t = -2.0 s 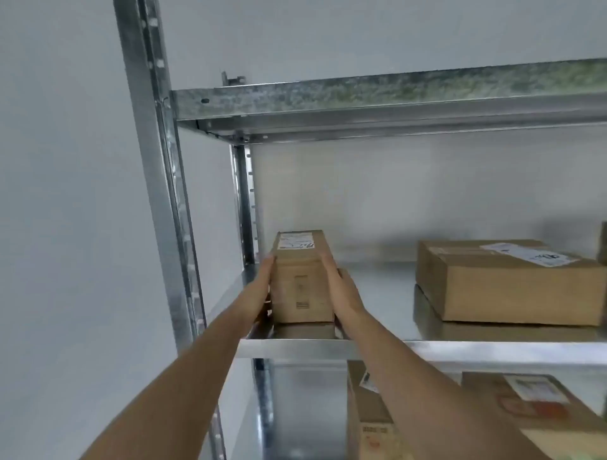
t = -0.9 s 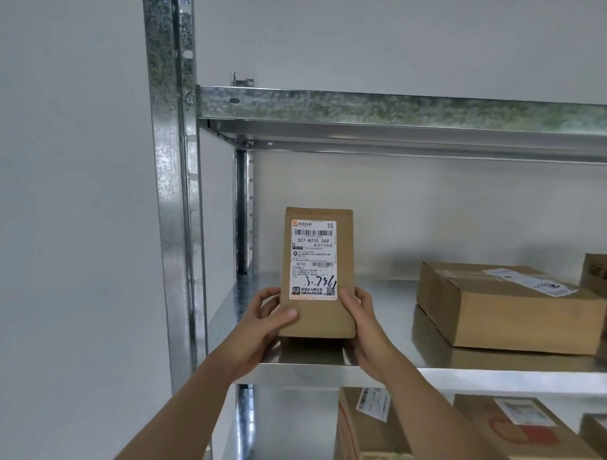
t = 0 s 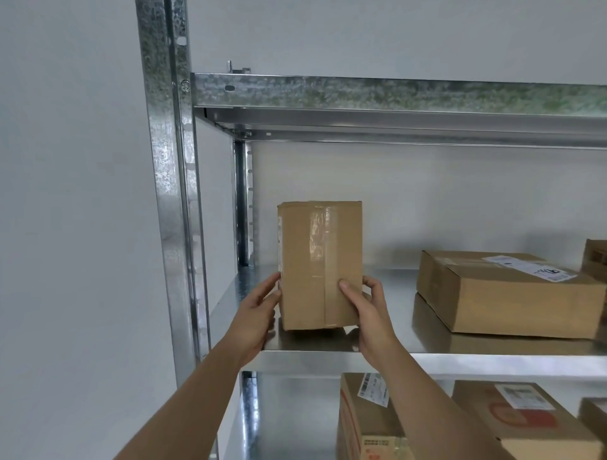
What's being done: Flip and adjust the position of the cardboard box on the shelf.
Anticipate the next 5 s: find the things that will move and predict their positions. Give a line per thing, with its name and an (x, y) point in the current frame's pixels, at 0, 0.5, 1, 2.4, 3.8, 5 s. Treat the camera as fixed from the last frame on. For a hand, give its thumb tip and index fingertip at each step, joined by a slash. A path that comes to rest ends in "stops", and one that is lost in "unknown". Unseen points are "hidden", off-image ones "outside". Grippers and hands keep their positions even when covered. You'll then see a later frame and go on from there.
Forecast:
left hand: (281, 284)/(284, 271) (280, 278)/(286, 278) (295, 296)/(284, 278) (300, 294)/(296, 273) (287, 283)/(288, 272) (297, 291)/(278, 280)
right hand: (340, 282)/(350, 278) (345, 279)/(348, 273) (357, 277)/(347, 274) (329, 288)/(338, 269) (332, 287)/(342, 275) (326, 296)/(339, 278)

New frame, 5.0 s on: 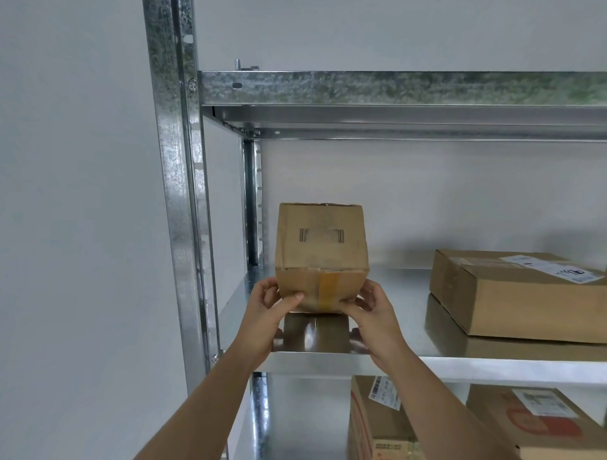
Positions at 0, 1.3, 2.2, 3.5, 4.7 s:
small narrow cardboard box with shipping label: (322, 256) (323, 249) (325, 265) (323, 299) (321, 298)
left hand: (307, 291)/(287, 280) (307, 289)/(293, 262) (279, 250)/(297, 248) (289, 252)/(300, 273) (315, 265)/(308, 281)
right hand: (336, 296)/(349, 278) (341, 286)/(351, 268) (370, 247)/(340, 250) (350, 265)/(343, 275) (320, 266)/(329, 279)

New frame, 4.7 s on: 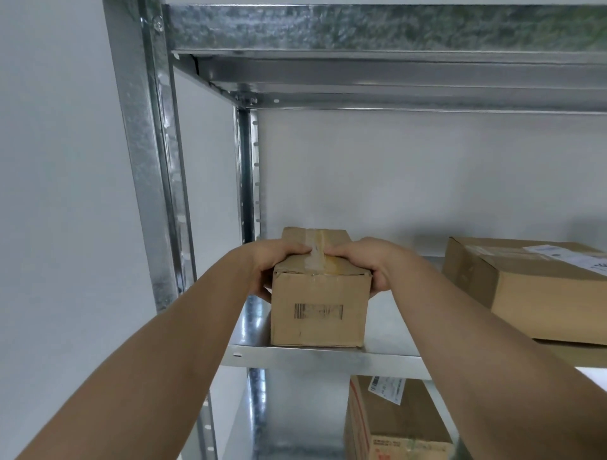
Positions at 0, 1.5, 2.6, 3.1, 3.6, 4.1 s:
small narrow cardboard box with shipping label: (320, 287) (318, 286) (320, 286) (329, 278) (316, 291) (320, 291)
left hand: (313, 251)/(305, 267) (319, 234)/(313, 257) (325, 246)/(315, 260) (294, 249)/(305, 251) (296, 246)/(303, 258) (311, 254)/(305, 263)
right hand: (319, 252)/(328, 266) (324, 242)/(335, 246) (326, 248)/(331, 255) (342, 227)/(343, 246) (324, 249)/(331, 258) (320, 254)/(326, 264)

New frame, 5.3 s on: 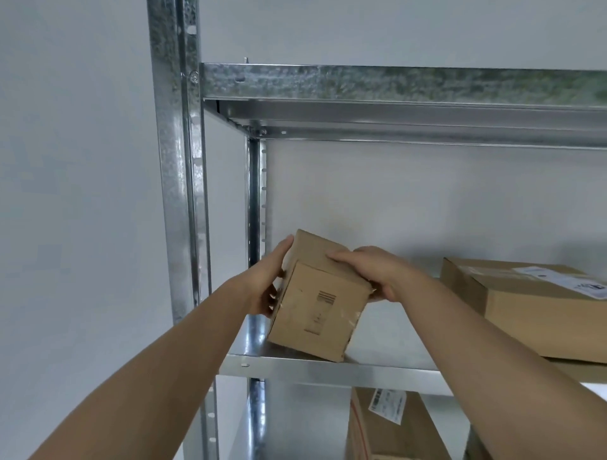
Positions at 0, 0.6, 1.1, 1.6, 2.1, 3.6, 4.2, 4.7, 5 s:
small narrow cardboard box with shipping label: (319, 297) (318, 304) (319, 303) (318, 303) (319, 263) (319, 280) (317, 280) (315, 238) (317, 220)
left hand: (299, 232)/(297, 274) (317, 262)/(317, 278) (314, 264)/(314, 279) (317, 263)/(312, 277) (287, 193)/(292, 228) (313, 229)/(316, 237) (278, 219)/(294, 258) (269, 231)/(290, 259) (268, 172)/(306, 215)
right hand: (326, 252)/(336, 267) (318, 263)/(321, 281) (319, 266)/(323, 280) (318, 263)/(324, 279) (352, 194)/(339, 230) (324, 230)/(323, 241) (361, 238)/(333, 262) (352, 243)/(339, 259) (368, 190)/(343, 226)

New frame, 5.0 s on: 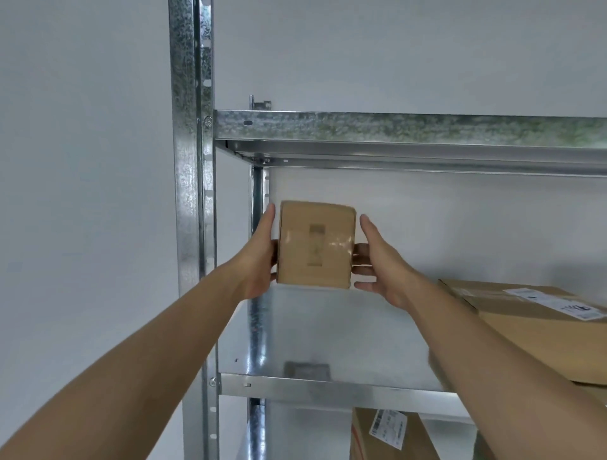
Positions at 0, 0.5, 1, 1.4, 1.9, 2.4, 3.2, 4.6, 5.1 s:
small narrow cardboard box with shipping label: (316, 245) (312, 302) (313, 304) (314, 304) (314, 305) (313, 301) (328, 301) (312, 280) (308, 309)
left hand: (271, 202)/(305, 240) (299, 236)/(299, 260) (311, 241)/(304, 269) (309, 249)/(310, 267) (306, 243)/(310, 263) (287, 245)/(306, 293) (277, 273)/(292, 285) (287, 263)/(300, 284) (269, 264)/(290, 280)
right hand: (362, 217)/(340, 250) (336, 235)/(341, 267) (316, 243)/(323, 270) (317, 250)/(318, 272) (318, 241)/(317, 269) (342, 276)/(327, 311) (356, 273)/(369, 279) (329, 262)/(326, 260) (344, 284)/(323, 289)

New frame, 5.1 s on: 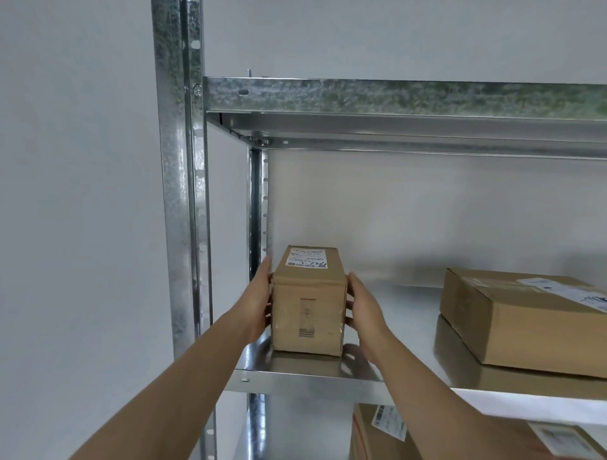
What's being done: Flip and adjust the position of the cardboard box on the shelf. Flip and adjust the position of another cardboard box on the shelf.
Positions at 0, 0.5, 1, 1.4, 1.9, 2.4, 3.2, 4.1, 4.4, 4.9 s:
wide cardboard box with label marked 7786: (529, 320) (529, 320) (529, 320) (529, 320) (529, 320) (528, 316) (527, 293) (531, 293) (530, 292) (550, 286)
left hand: (268, 252)/(291, 269) (277, 277)/(297, 284) (281, 283)/(300, 293) (300, 222)/(296, 234) (480, 266)/(451, 275) (498, 286)/(508, 308) (555, 323)/(478, 296) (571, 332)/(486, 295) (550, 319)/(491, 288) (552, 302)/(508, 270)
right hand: (349, 274)/(326, 278) (336, 289)/(316, 299) (337, 290)/(317, 299) (365, 260)/(362, 250) outside/(592, 251) outside/(591, 305) outside/(599, 303) outside/(603, 299) outside/(604, 298) outside

